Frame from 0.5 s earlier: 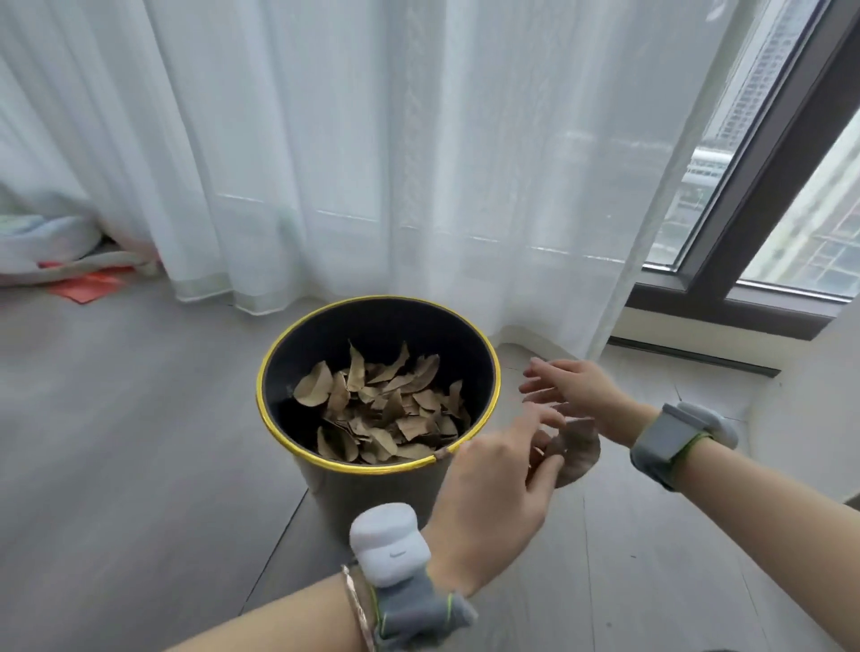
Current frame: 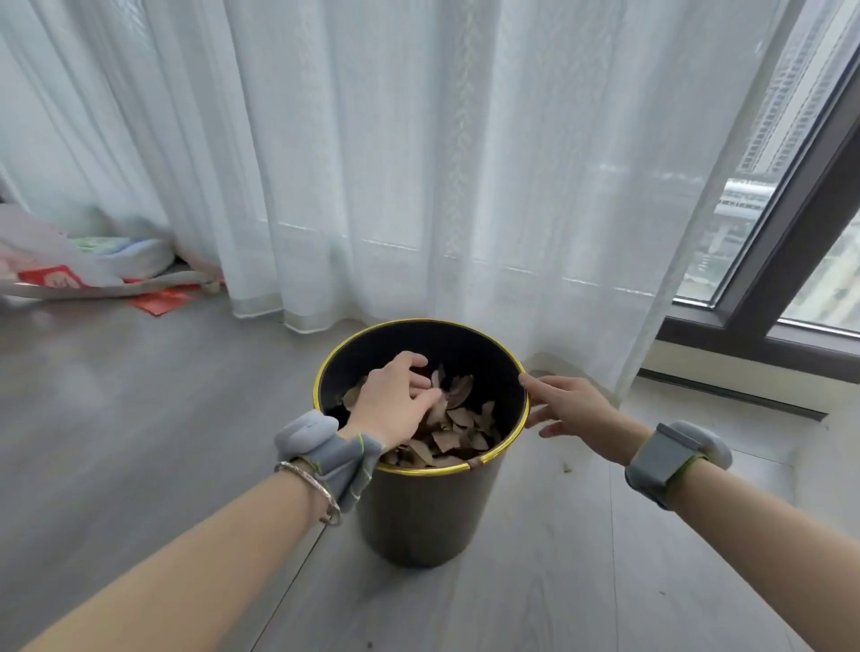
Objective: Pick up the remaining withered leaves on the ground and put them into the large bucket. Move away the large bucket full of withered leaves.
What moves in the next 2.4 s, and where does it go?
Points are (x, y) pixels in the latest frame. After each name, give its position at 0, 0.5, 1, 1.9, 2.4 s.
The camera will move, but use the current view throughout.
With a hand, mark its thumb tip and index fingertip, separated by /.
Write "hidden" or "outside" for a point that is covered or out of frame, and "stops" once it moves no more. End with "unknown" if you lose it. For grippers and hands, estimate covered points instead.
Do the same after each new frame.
black bucket with yellow rim: (421, 437) (425, 436) (283, 398) outside hidden
left hand: (437, 388)/(428, 357) (339, 383)/(321, 388) (161, 392)/(171, 397) unknown
right hand: (516, 373)/(509, 393) (523, 389)/(515, 405) (373, 327)/(375, 333) outside unknown

